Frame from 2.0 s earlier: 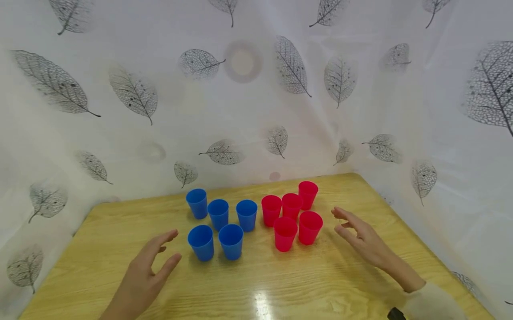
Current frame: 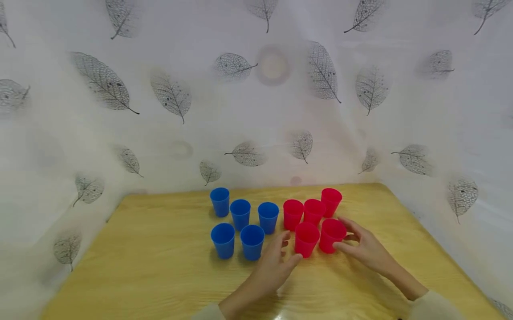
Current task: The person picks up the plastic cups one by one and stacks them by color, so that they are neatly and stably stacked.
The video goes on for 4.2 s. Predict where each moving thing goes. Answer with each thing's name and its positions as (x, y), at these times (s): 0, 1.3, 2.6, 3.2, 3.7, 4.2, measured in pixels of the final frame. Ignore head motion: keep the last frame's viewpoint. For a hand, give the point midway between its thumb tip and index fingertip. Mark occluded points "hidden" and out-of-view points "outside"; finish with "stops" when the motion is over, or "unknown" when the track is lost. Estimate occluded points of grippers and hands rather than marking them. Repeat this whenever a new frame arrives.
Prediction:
red plastic cup: (306, 239) (305, 237) (302, 249) (299, 251) (297, 255) (295, 258)
left hand: (296, 242) (305, 236) (306, 246) (303, 250) (301, 253) (299, 256)

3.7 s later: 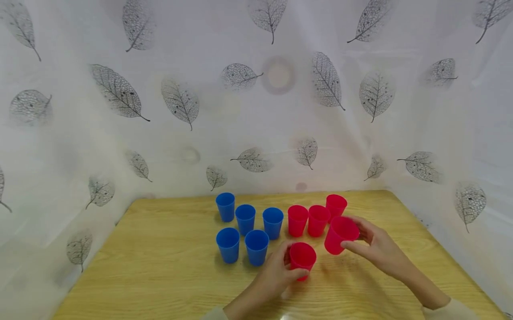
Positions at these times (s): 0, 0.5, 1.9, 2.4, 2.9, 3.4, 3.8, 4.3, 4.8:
red plastic cup: (301, 260) (299, 263) (298, 275) (297, 282) (296, 286) stops
red plastic cup: (341, 235) (340, 233) (313, 244) (306, 255) (303, 262) (302, 266) (298, 275) stops
left hand: (306, 258) (303, 261) (302, 271) (301, 278) stops
right hand: (341, 231) (340, 229) (312, 240) (305, 250) (301, 257) (299, 262) (300, 266) (307, 255) (326, 233)

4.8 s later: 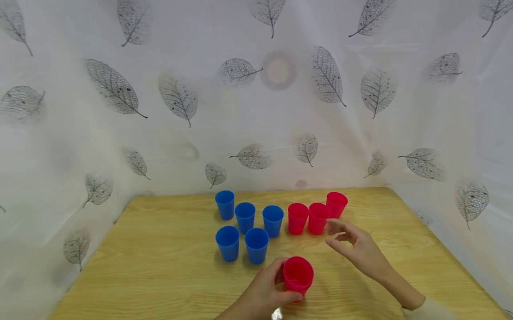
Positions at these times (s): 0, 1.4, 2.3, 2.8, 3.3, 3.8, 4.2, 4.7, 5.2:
right hand: (326, 232) (334, 217) (328, 216) (325, 215) (320, 214) (319, 214) (322, 216) (327, 216) (321, 222)

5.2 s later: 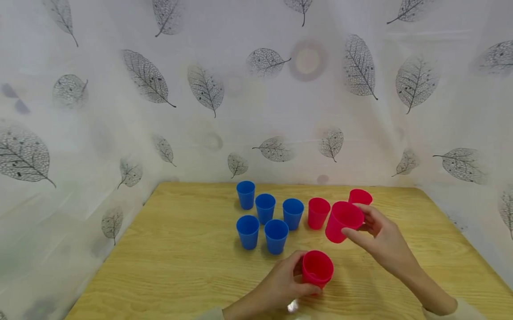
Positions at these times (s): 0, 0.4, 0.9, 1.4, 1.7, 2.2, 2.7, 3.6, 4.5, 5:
red plastic cup: (317, 268) (317, 268) (318, 269) (317, 272) (318, 273) (318, 274) (318, 278) hidden hidden hidden
red plastic cup: (343, 221) (338, 228) (331, 236) (328, 243) (328, 245) (326, 246) (324, 253) (320, 265) stops
right hand: (346, 219) (340, 225) (333, 233) (328, 240) (328, 242) (326, 242) (324, 249) (361, 213) (367, 201) (363, 199)

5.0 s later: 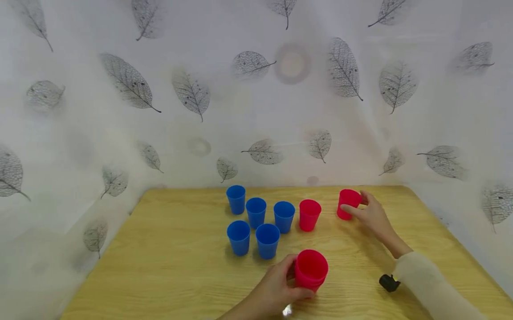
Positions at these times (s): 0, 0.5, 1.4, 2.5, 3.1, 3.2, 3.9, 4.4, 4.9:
red plastic cup: (348, 204) (348, 203) (353, 201) (352, 215) (329, 247) (327, 248) (317, 264) stops
right hand: (352, 199) (350, 199) (350, 198) (343, 214) (319, 245) (318, 246) (322, 239) (327, 211) (319, 209)

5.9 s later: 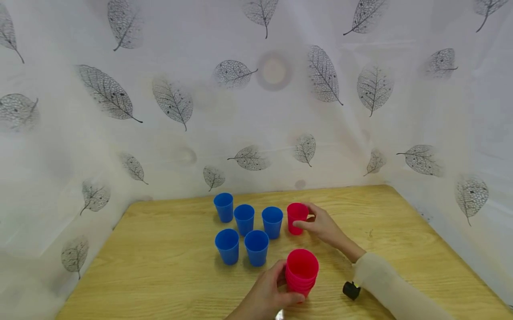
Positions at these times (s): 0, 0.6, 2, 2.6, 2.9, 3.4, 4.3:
red plastic cup: (297, 218) (303, 217) (318, 222) (318, 235) (316, 239) (313, 245) (307, 247)
right hand: (295, 215) (300, 213) (316, 217) (314, 229) (312, 234) (310, 239) (305, 243)

